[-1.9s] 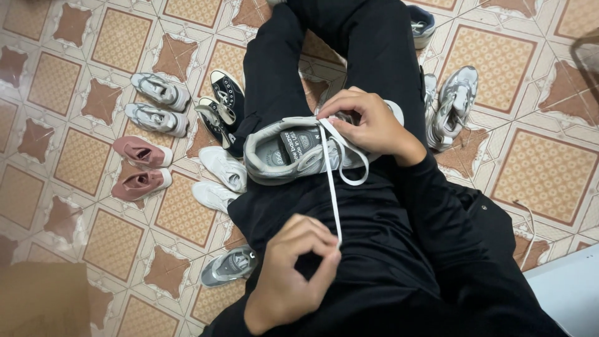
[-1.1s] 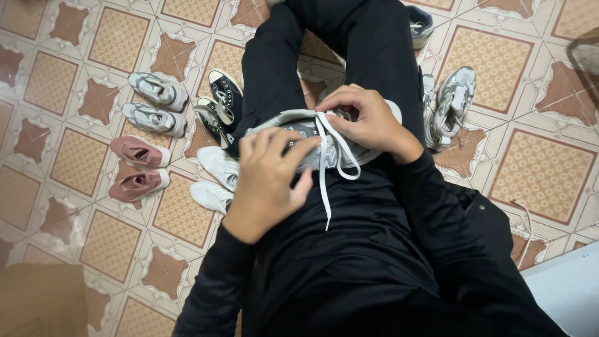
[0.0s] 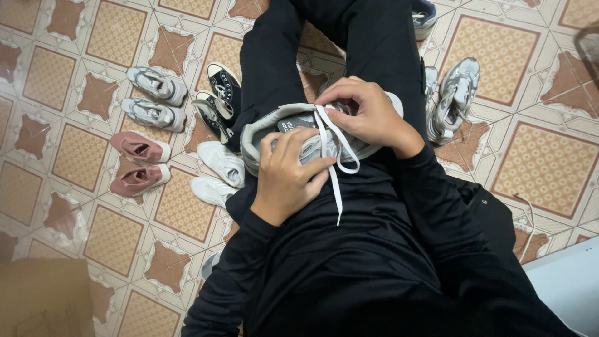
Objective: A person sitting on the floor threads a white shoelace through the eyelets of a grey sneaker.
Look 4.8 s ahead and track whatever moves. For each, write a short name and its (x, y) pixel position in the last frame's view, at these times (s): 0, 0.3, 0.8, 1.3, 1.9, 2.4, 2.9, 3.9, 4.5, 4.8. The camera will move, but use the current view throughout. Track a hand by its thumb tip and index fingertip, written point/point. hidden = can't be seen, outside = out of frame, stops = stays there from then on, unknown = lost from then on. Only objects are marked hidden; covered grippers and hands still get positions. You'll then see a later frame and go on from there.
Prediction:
white shoelace: (330, 154) (335, 158) (344, 173) (333, 179) (333, 180) (334, 179) (344, 175) (334, 185) (340, 185) (328, 195)
left hand: (328, 160)/(332, 160) (336, 169)/(339, 171) (364, 225)/(370, 226) (339, 223)/(362, 210) (320, 160)/(337, 155) (327, 159)/(334, 154) (340, 163)/(343, 165) (350, 221)/(352, 228) (351, 254)/(369, 250) (313, 177)/(338, 159)

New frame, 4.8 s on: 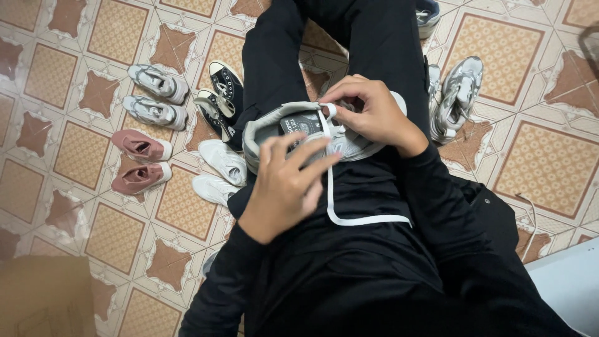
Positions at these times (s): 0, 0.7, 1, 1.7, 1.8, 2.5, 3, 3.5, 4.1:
white shoelace: (330, 192) (331, 191) (330, 190) (343, 186) (344, 186) (332, 181) (328, 185) (339, 181) (340, 184)
left hand: (316, 173)/(341, 156) (327, 153)/(336, 147) (319, 153)/(337, 142) (321, 145)/(332, 144) (324, 142)/(333, 143) (325, 117)/(340, 117) (341, 153)/(345, 156) (344, 192)/(351, 193) (345, 208)/(352, 211)

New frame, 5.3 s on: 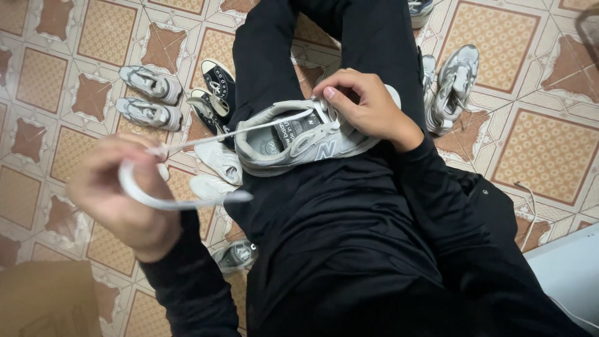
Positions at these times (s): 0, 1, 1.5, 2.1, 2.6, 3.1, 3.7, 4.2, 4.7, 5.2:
white shoelace: (211, 140) (318, 105) (329, 105) (353, 112) (318, 154) (323, 182) (347, 177) (347, 179) (347, 154) (350, 157)
left hand: (153, 153)/(142, 155) (302, 135)/(303, 122) (309, 139)/(302, 136) (311, 141)/(303, 136) (313, 132)/(316, 111) (322, 144)/(330, 130) (313, 139)/(323, 129) (322, 136)/(327, 132) (311, 106)/(317, 105) (318, 105)/(316, 107)
right hand: (328, 94)/(317, 95) (338, 97)/(326, 96) (352, 96)/(349, 103) (439, 116)/(425, 136) (327, 235)/(330, 233) (376, 279)/(368, 266) (340, 132)/(331, 117) (342, 129)/(340, 126) (337, 136)/(344, 135) (341, 130)/(341, 113)

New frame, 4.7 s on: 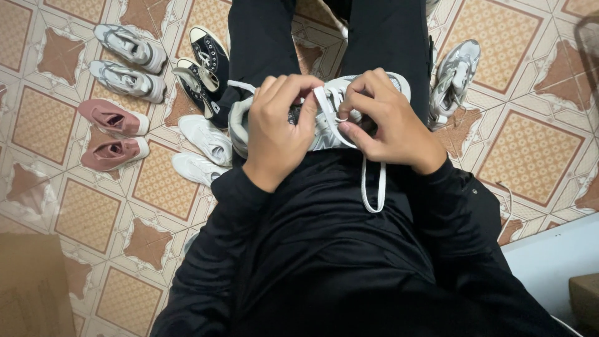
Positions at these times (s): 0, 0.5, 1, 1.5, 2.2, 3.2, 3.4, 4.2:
white shoelace: (351, 143) (353, 147) (354, 148) (354, 151) (349, 155) (351, 155) stops
left hand: (318, 90)/(323, 89) (324, 89)/(321, 91) (321, 110)/(325, 106) (330, 98)/(324, 103) (312, 88)/(318, 88) (320, 93)/(320, 89) (318, 92)/(320, 88) (297, 98)/(297, 89)
right hand: (341, 123)/(348, 122) (345, 117)/(347, 99) (350, 118)/(350, 96) (343, 113)/(349, 98) (334, 129)/(339, 100) (332, 125)/(342, 96) (335, 119)/(339, 103) (342, 104)/(342, 95)

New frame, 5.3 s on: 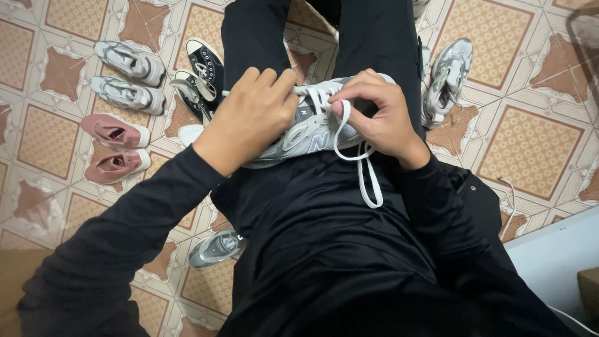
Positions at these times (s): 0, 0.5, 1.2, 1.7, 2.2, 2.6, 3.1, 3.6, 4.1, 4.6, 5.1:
white shoelace: (344, 154) (344, 154) (347, 154) (407, 128) (380, 149) (359, 148) (356, 149) (348, 144) (339, 137) (363, 162) (361, 166)
left hand: (286, 91)/(282, 101) (297, 109)/(290, 114) (289, 110)/(286, 113) (289, 107)/(287, 99) (352, 130)/(365, 115) (344, 129)/(355, 119) (341, 128)/(343, 120) (327, 100)/(317, 91) (312, 89)/(297, 75) (341, 129)/(336, 128) (351, 146)/(354, 143)
right hand: (331, 103)/(329, 102) (328, 104)/(326, 104) (337, 105)/(332, 105) (393, 140)/(393, 118) (393, 182)/(391, 169) (379, 172)/(365, 164) (362, 167)/(356, 146) (365, 182)/(365, 175) (374, 195)/(376, 187) (398, 194)/(390, 190) (375, 172)/(367, 167)

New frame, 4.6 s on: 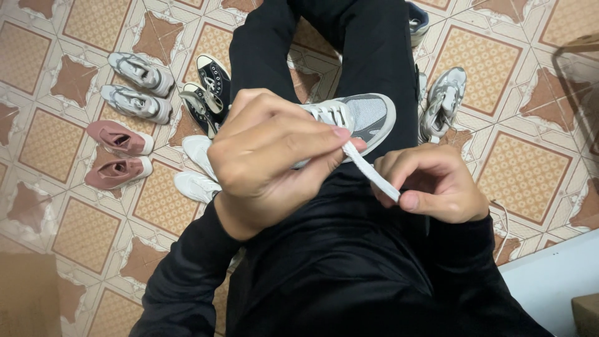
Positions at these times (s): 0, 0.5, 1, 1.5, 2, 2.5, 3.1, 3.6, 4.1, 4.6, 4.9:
white shoelace: (370, 170) (367, 175) (354, 163) (359, 152) (358, 154) (355, 155) (354, 155) (352, 154) (353, 149) (351, 154) (354, 148)
left hand: (352, 139)/(350, 136) (360, 154)/(363, 152) (348, 157)/(353, 154) (345, 164)/(342, 162) (346, 180)/(348, 173) (345, 180)/(345, 177) (342, 177)/(343, 174) (341, 175)/(342, 173) (349, 171)/(345, 167) (344, 172)/(343, 174) (349, 167)/(350, 163)
right hand: (401, 202)/(393, 198) (379, 181)/(372, 176) (361, 179)/(361, 175) (362, 177)/(363, 174) (357, 177)/(361, 173) (355, 178)/(361, 173) (354, 178)/(358, 174) (356, 173)/(357, 172) (354, 172)/(354, 166) (356, 175)/(357, 174) (358, 174)/(351, 162)

